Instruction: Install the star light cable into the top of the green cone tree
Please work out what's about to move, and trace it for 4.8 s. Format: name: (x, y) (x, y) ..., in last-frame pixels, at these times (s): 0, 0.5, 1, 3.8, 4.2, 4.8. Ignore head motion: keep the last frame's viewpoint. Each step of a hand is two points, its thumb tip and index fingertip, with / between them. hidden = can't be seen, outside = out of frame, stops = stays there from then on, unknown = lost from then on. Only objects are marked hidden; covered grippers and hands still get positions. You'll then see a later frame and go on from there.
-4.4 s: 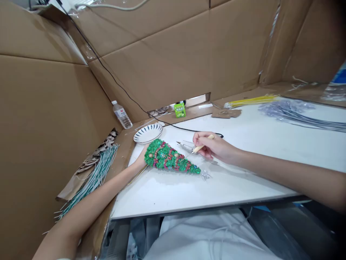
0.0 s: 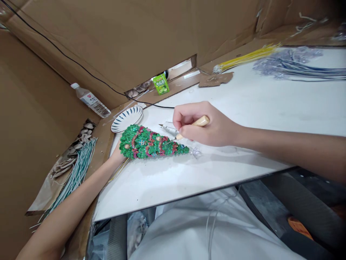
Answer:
green cone Christmas tree with star and wires: (147, 144) (147, 144) (150, 143) hidden (162, 140) (163, 140)
wooden-handled awl: (188, 130) (191, 124) (195, 103) hidden hidden hidden
left hand: (141, 139)/(136, 139) (140, 136)/(140, 138) (132, 144)/(131, 146) (102, 149)/(117, 142) (112, 150)/(129, 141) (121, 153)/(136, 142)
right hand: (183, 131)/(185, 132) (186, 123)/(187, 125) (190, 102)/(191, 104) unknown

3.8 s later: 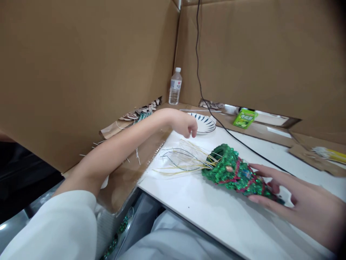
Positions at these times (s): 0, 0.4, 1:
left hand: (187, 136)/(194, 138) (187, 142)/(200, 145) (190, 150)/(204, 150)

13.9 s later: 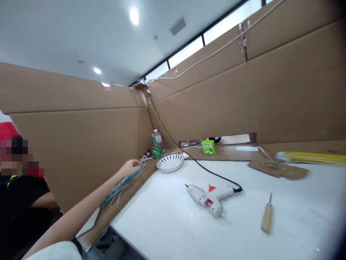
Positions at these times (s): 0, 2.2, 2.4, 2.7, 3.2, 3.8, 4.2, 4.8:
green cone Christmas tree with red garland: hidden hidden hidden hidden (179, 148) (169, 153) (162, 162) (152, 178)
left hand: (141, 167)/(141, 165) (151, 155)/(154, 153) (150, 153)/(152, 153) (151, 154)/(154, 154) (149, 158)/(153, 156) (154, 176)/(154, 148) (148, 168)/(152, 154) (144, 162)/(149, 160)

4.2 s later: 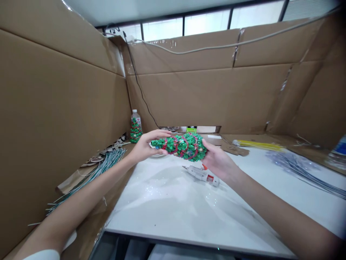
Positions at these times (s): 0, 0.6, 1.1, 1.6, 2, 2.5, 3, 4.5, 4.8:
green cone Christmas tree with red garland: (183, 146) (169, 164) (163, 167) (165, 168) (167, 169) (169, 162) (172, 161) (173, 171) (173, 172)
white hot glue gun: (204, 175) (204, 175) (204, 175) (203, 171) (202, 169) (201, 165) stops
left hand: (169, 153)/(172, 138) (165, 147)/(165, 144) (167, 152)/(167, 150) (168, 153)/(169, 149) (170, 153)/(171, 150) (168, 151)/(169, 148) (169, 155)/(171, 151) (175, 158)/(173, 157) (175, 159)/(171, 159)
right hand: (202, 139)/(193, 138) (186, 158)/(179, 176) (195, 160)/(191, 163) unknown

